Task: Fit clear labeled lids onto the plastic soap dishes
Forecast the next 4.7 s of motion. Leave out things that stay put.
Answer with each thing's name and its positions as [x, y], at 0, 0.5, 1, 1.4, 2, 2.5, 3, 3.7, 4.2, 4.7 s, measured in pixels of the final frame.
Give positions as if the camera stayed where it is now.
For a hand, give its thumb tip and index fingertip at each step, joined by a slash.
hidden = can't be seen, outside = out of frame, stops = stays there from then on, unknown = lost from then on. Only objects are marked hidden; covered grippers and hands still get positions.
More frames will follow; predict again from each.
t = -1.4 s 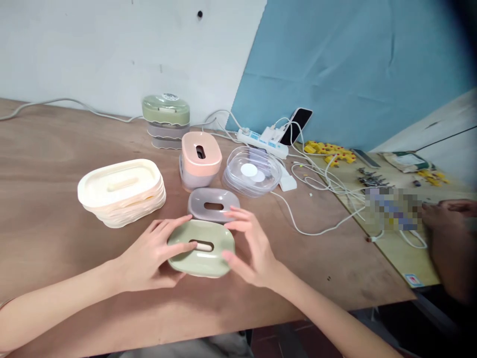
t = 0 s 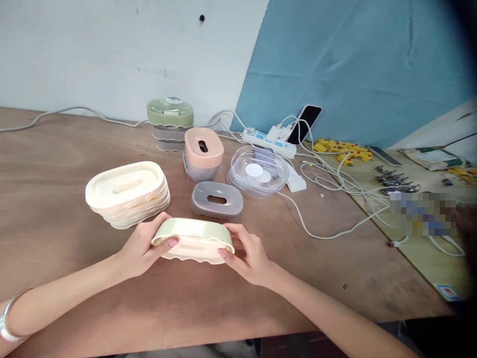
green soap dish tray: [194, 232] [206, 245] [210, 249] [210, 249] [210, 250] [211, 248] [207, 251] [207, 251] [204, 252] [201, 253]
cream soap dish base: [194, 248] [206, 243] [210, 248] [211, 247] [211, 247] [212, 247] hidden hidden hidden hidden
clear labeled lid: [258, 169] [258, 169] [258, 169] [258, 176] [236, 218] [215, 244] [208, 247] [206, 247] [204, 248] [201, 249]
left hand: [179, 234]/[174, 233] [182, 250]/[190, 238] [186, 267]/[196, 241] [186, 266]/[195, 243] [187, 269]/[195, 225] [188, 267]/[196, 218] [188, 271]/[198, 225] [184, 271]/[194, 230] [181, 274]/[191, 232] [187, 284]/[198, 230]
right hand: [219, 252]/[219, 233] [240, 258]/[231, 229] [264, 199]/[257, 193] [269, 199]/[262, 199] [270, 221]/[272, 206] [231, 225]/[228, 223] [218, 281]/[209, 230] [213, 299]/[205, 240] [211, 295]/[202, 242] [212, 292]/[215, 227]

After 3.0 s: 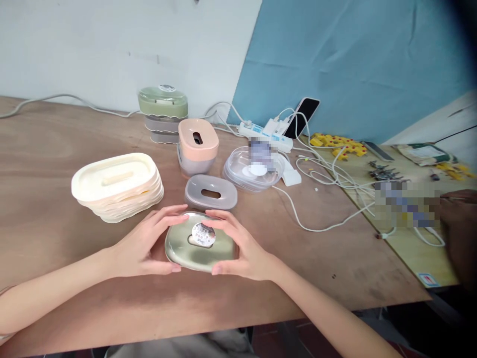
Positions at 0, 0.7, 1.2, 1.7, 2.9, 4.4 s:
lavender soap dish tray: [211, 193] [211, 193] [211, 193] [211, 193] [212, 195] [209, 209]
green soap dish tray: [200, 244] [200, 244] [197, 245] [194, 246] [135, 149] [141, 145]
cream soap dish base: [116, 178] [116, 178] [116, 178] [116, 178] [116, 178] [208, 244]
clear labeled lid: [200, 240] [199, 240] [196, 241] [193, 242] [133, 143] [140, 141]
left hand: [181, 264]/[191, 219] [176, 264]/[187, 223] [173, 267]/[184, 225] [180, 277]/[191, 223] [130, 150]/[128, 139] [203, 263]/[217, 208]
right hand: [210, 273]/[202, 223] [205, 290]/[197, 233] [203, 287]/[195, 235] [204, 284]/[208, 220] [230, 220]/[226, 205] [238, 231]/[228, 224]

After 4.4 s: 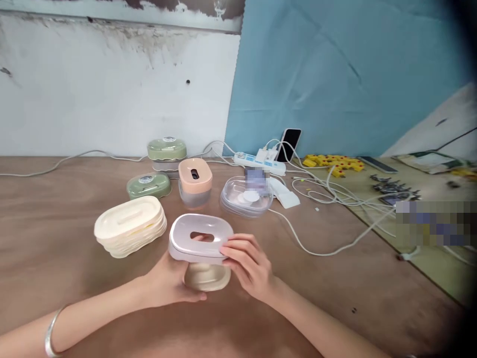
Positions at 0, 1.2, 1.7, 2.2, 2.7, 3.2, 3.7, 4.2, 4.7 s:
lavender soap dish tray: [201, 238] [198, 262] [199, 263] [199, 263] [199, 264] [199, 263] [196, 262] [194, 260] [192, 254]
cream soap dish base: [206, 274] [199, 261] [200, 262] [200, 262] [200, 262] [200, 262] [198, 260] [194, 259] [193, 253]
clear labeled lid: [247, 195] [247, 195] [247, 195] [245, 196] [229, 219] [212, 260] [206, 268] [199, 271] [194, 251]
left hand: [204, 297]/[212, 237] [186, 288]/[191, 239] [180, 287]/[194, 250] [179, 286]/[194, 250] [180, 284]/[185, 233] [180, 285]/[191, 239] [181, 288]/[189, 237] [183, 313]/[186, 233] [171, 255]/[185, 234]
right hand: [231, 258]/[219, 251] [221, 264]/[216, 232] [261, 216]/[256, 215] [263, 218]/[258, 217] [263, 232]/[256, 232] [228, 238]/[223, 235] [215, 254]/[219, 238] [209, 240]/[212, 235] [199, 279]/[201, 236]

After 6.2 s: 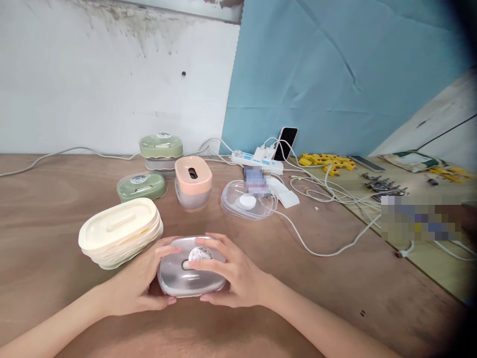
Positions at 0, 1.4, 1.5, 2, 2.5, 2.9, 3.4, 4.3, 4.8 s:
lavender soap dish tray: [192, 267] [196, 266] [200, 265] [261, 163] [226, 168] [222, 169] stops
cream soap dish base: [119, 224] [119, 224] [119, 224] [119, 224] [119, 224] [119, 224] [119, 224] [120, 223] [208, 297]
clear labeled lid: [193, 264] [197, 261] [200, 259] [263, 158] [227, 164] [222, 166] stops
left hand: [167, 291]/[182, 252] [168, 296]/[171, 232] [171, 301]/[172, 231] [169, 293]/[185, 255] [168, 293]/[186, 262] [170, 295]/[187, 263] [170, 295]/[187, 262] [122, 230]/[118, 198] [197, 333]/[215, 270]
right hand: [201, 298]/[190, 267] [211, 305]/[196, 259] [215, 303]/[201, 250] [255, 171]/[272, 159] [222, 161]/[227, 157] [218, 168]/[223, 164] [226, 167]/[229, 161] [235, 253]/[222, 251] [238, 241]/[230, 234]

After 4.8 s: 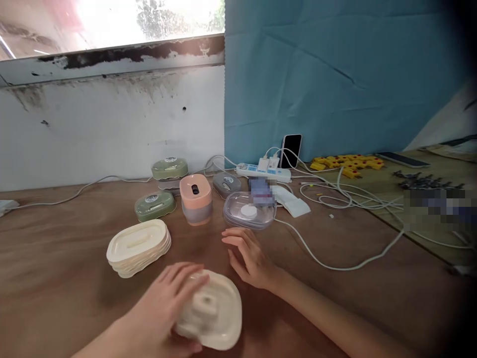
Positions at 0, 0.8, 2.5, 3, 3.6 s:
pink soap dish tray: [195, 191] [196, 190] [214, 310] [214, 309] [208, 306]
left hand: [194, 341]/[209, 278] [201, 202]/[204, 199] [194, 314]/[193, 278] [208, 334]/[203, 292] [200, 338]/[229, 332]
right hand: [233, 251]/[223, 244] [231, 258]/[224, 242] [222, 350]/[228, 337] [219, 344]/[229, 334] [268, 227]/[261, 221]

